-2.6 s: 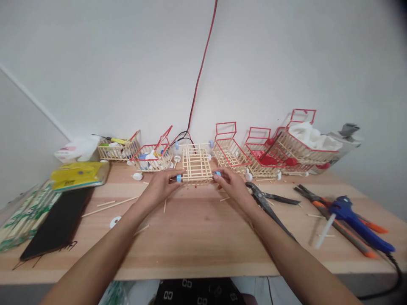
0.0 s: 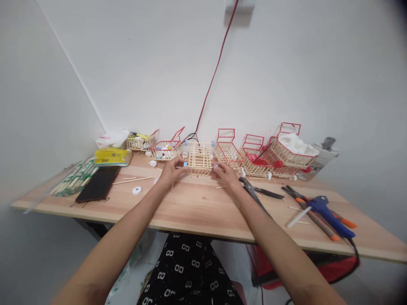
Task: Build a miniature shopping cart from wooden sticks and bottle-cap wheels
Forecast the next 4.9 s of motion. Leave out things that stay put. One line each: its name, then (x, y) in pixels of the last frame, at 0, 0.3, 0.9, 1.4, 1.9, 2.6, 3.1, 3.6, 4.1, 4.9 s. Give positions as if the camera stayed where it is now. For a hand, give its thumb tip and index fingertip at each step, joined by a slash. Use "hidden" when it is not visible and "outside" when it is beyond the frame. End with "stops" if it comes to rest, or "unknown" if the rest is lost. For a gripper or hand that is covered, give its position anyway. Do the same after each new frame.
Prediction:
left hand: (189, 169)/(187, 164) (190, 169)/(188, 164) (190, 168)/(187, 164) (189, 167)/(187, 163) (189, 165)/(187, 158) (189, 166)/(188, 160) (184, 158)/(184, 157) (186, 165)/(185, 158) stops

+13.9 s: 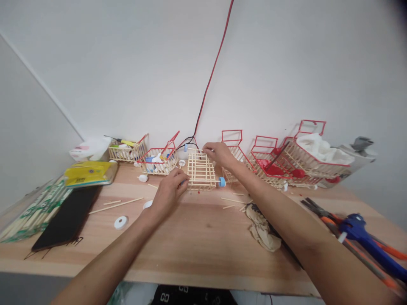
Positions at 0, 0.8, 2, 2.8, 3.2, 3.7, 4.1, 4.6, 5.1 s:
left hand: (187, 181)/(190, 183) (187, 182)/(190, 184) (186, 181)/(190, 183) (186, 179)/(187, 179) (187, 179)/(188, 178) (188, 178)/(187, 175) stops
right hand: (205, 150)/(203, 154) (205, 151)/(203, 154) (221, 180)/(219, 179) (221, 179)/(220, 182) (222, 178)/(220, 181) (222, 178)/(219, 182) (221, 179)/(219, 182) (221, 179)/(218, 179) (221, 181)/(218, 178)

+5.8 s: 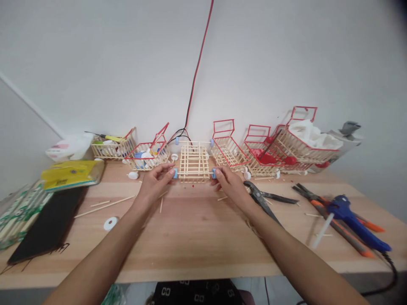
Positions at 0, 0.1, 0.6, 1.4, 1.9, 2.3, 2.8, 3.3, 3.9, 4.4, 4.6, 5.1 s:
blue hot glue gun: (346, 213) (346, 213) (346, 213) (346, 213) (346, 213) (346, 213) (346, 213) (349, 213) (308, 161) (230, 154) (228, 155) (227, 155)
right hand: (215, 171)/(213, 173) (215, 171)/(213, 174) (214, 172)/(213, 174) (214, 172)/(214, 173) (213, 172)/(213, 173) (224, 164)/(217, 177) (333, 163)/(317, 160) (346, 223)/(352, 219) (311, 174)/(303, 179) (234, 160)/(240, 170) (231, 161)/(237, 171) (230, 161)/(237, 170)

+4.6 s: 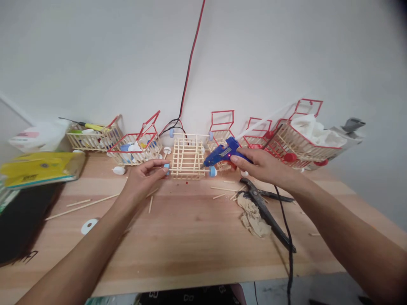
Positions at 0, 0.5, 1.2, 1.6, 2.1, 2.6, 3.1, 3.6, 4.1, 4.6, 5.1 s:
blue hot glue gun: (227, 151) (225, 151) (224, 151) (223, 151) (224, 150) (223, 150) (222, 152) stops
right hand: (230, 158)/(235, 168) (229, 158)/(236, 167) (227, 158)/(235, 167) (227, 158)/(233, 166) (227, 157)/(233, 165) (227, 158)/(234, 166) (225, 160)/(236, 168) (224, 160)/(234, 167) (222, 159)/(234, 168) (222, 159)/(236, 167) (226, 159)/(235, 167)

